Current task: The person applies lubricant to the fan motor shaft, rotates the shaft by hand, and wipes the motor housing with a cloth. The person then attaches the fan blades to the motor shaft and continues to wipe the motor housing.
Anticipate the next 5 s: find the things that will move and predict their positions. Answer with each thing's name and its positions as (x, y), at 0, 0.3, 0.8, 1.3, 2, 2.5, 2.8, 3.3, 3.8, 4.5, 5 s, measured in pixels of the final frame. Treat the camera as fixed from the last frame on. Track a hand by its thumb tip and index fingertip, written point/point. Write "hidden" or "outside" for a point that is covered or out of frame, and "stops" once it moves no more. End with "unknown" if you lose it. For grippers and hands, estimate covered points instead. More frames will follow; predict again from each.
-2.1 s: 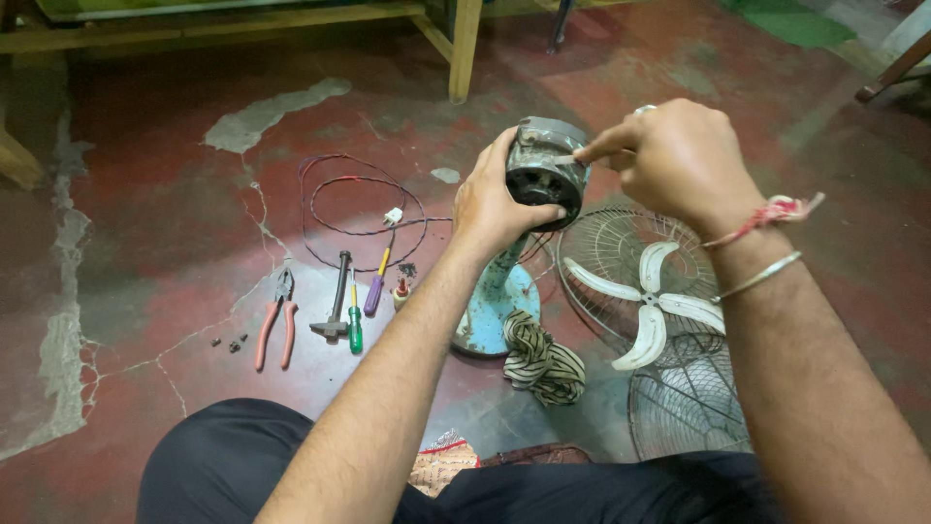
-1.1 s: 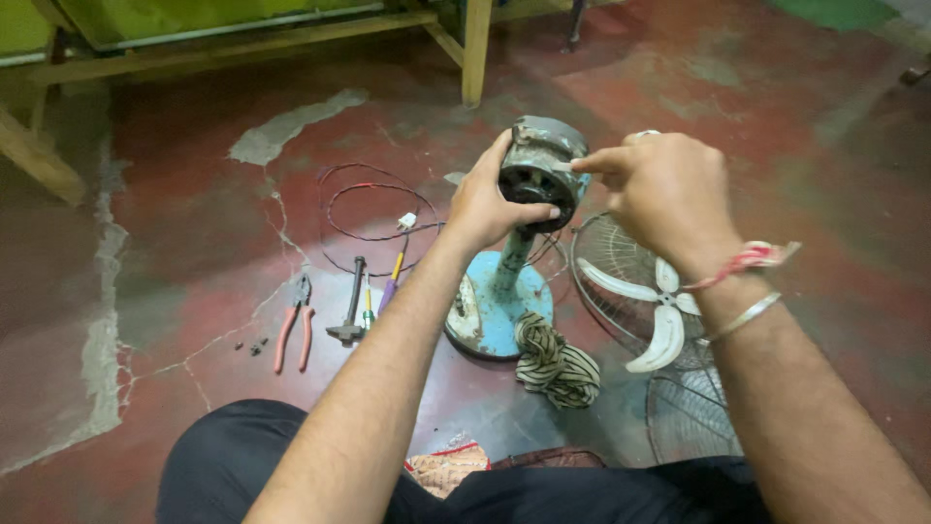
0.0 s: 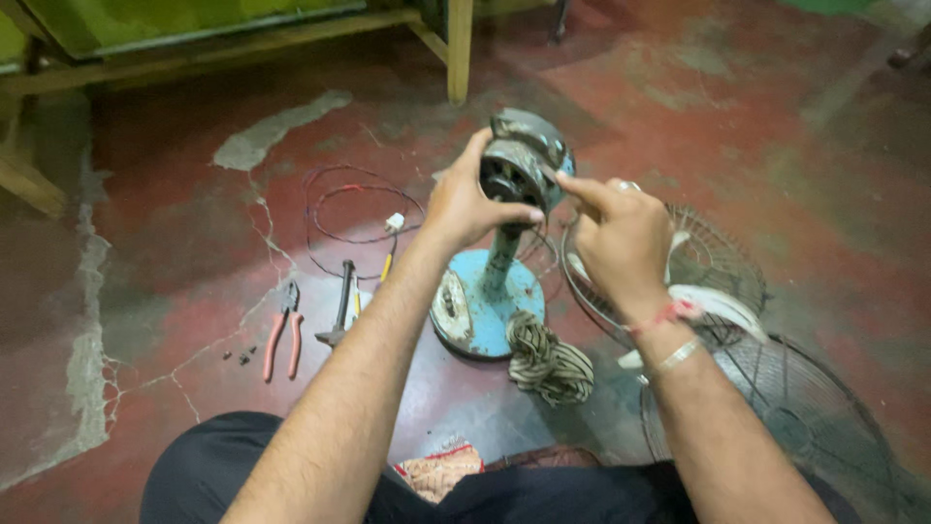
right hand: (585, 204)/(563, 180) (582, 201)/(555, 172) (587, 209)/(562, 181) (577, 206)/(557, 183) (568, 200)/(554, 180) stops

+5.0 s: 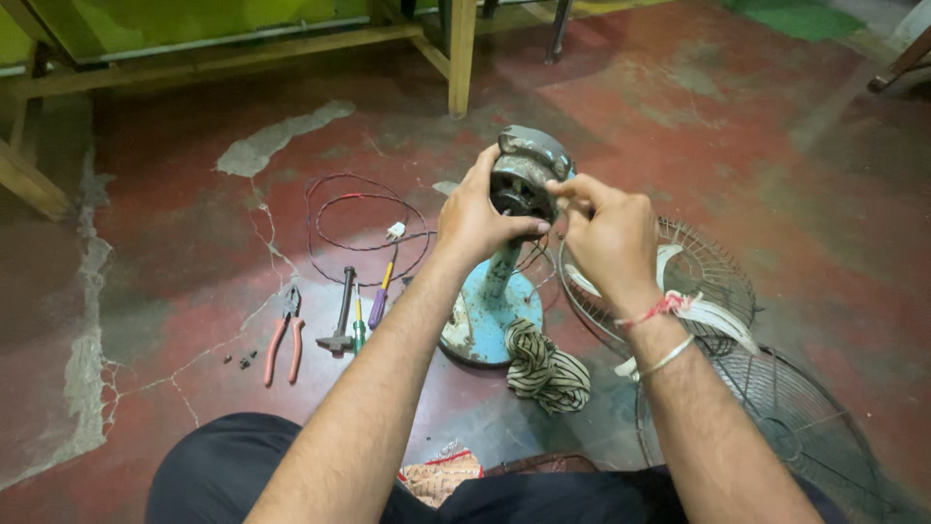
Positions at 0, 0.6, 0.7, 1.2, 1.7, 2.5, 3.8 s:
small thin metal scraper blade: (541, 183) (530, 183) (536, 167) (536, 171) (530, 166) (523, 172) (517, 169)
right hand: (569, 203)/(556, 186) (558, 191)/(546, 173) (562, 189)/(548, 173) (566, 197)/(553, 176) (561, 193)/(545, 175) (559, 183)/(541, 169) (551, 172)/(538, 164)

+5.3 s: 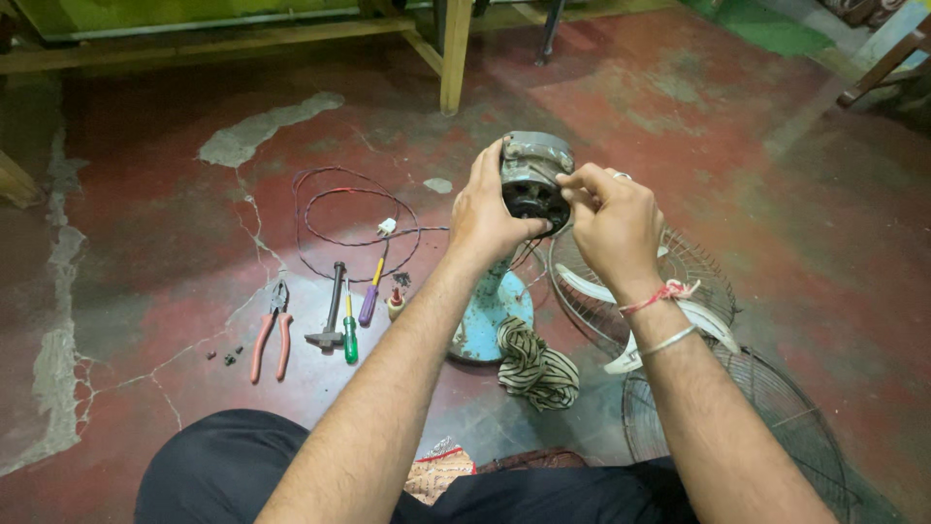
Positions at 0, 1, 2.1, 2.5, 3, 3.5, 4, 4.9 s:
right hand: (574, 190)/(571, 180) (570, 191)/(572, 182) (569, 197)/(570, 185) (565, 189)/(560, 178) stops

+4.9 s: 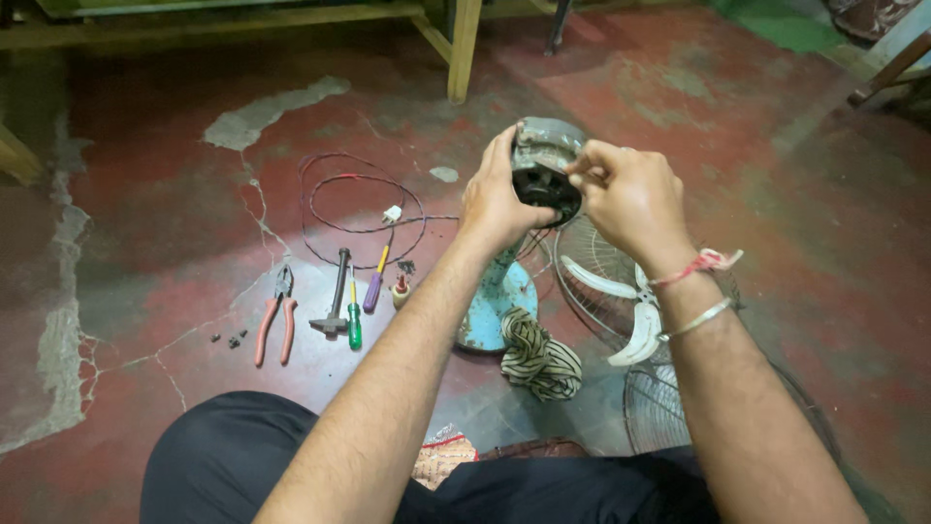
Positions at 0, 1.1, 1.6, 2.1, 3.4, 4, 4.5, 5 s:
small thin metal scraper blade: (559, 169) (560, 175) (546, 170) (550, 168) (561, 165) (557, 162) (559, 170) (536, 162)
right hand: (577, 179)/(575, 170) (578, 184)/(577, 176) (567, 175)/(569, 165) (567, 175)/(569, 162) (589, 177)/(581, 171) (586, 168)/(576, 163) (579, 171)/(567, 165) (565, 166)/(555, 161)

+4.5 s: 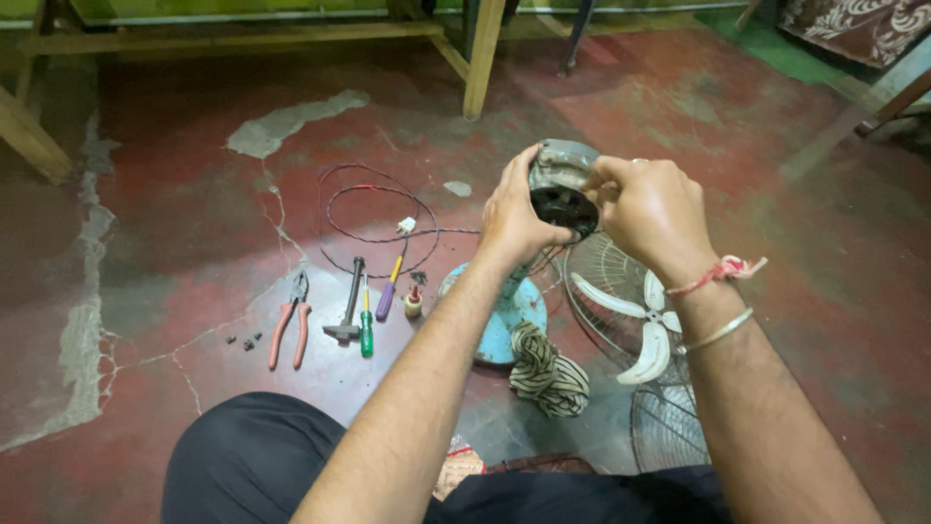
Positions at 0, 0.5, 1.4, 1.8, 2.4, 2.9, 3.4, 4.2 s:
small thin metal scraper blade: (577, 186) (555, 177) stops
right hand: (597, 188)/(585, 182) (583, 182)/(574, 177) (584, 180)/(571, 172) (586, 182)/(575, 173) (574, 172)/(560, 167) stops

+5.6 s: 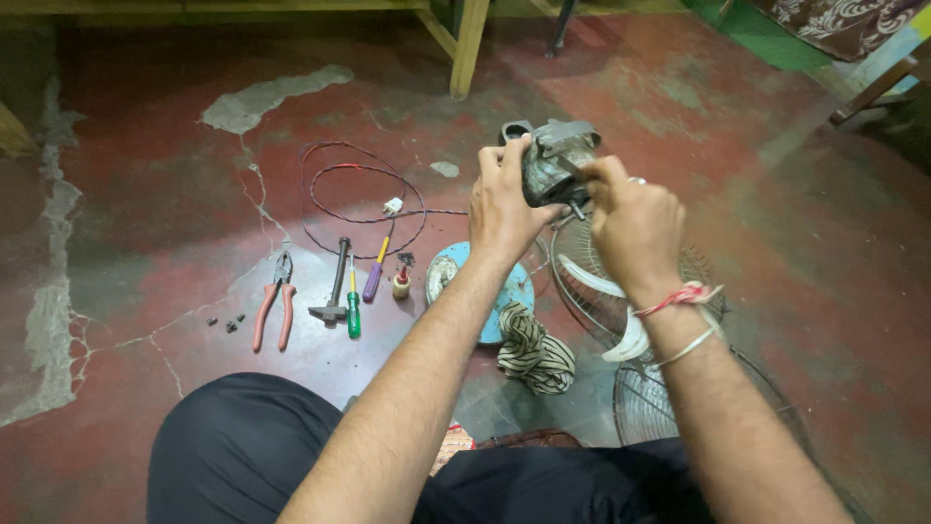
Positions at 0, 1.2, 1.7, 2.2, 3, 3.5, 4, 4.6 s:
small thin metal scraper blade: (569, 166) (569, 183) (573, 183) (570, 186) (568, 184) (557, 201) stops
left hand: (561, 210)/(526, 138) (570, 129)/(565, 118) (571, 134)/(564, 121) (571, 142)/(564, 124) (572, 142)/(562, 125) (574, 135)/(564, 120) (573, 142)/(561, 124) (577, 145)/(566, 127)
right hand: (593, 185)/(587, 168) (577, 198)/(582, 196) (575, 192)/(584, 204) (581, 193)/(588, 207) (570, 204)/(576, 220) (564, 216)/(570, 218) (563, 228)/(566, 229) (559, 229)/(562, 228)

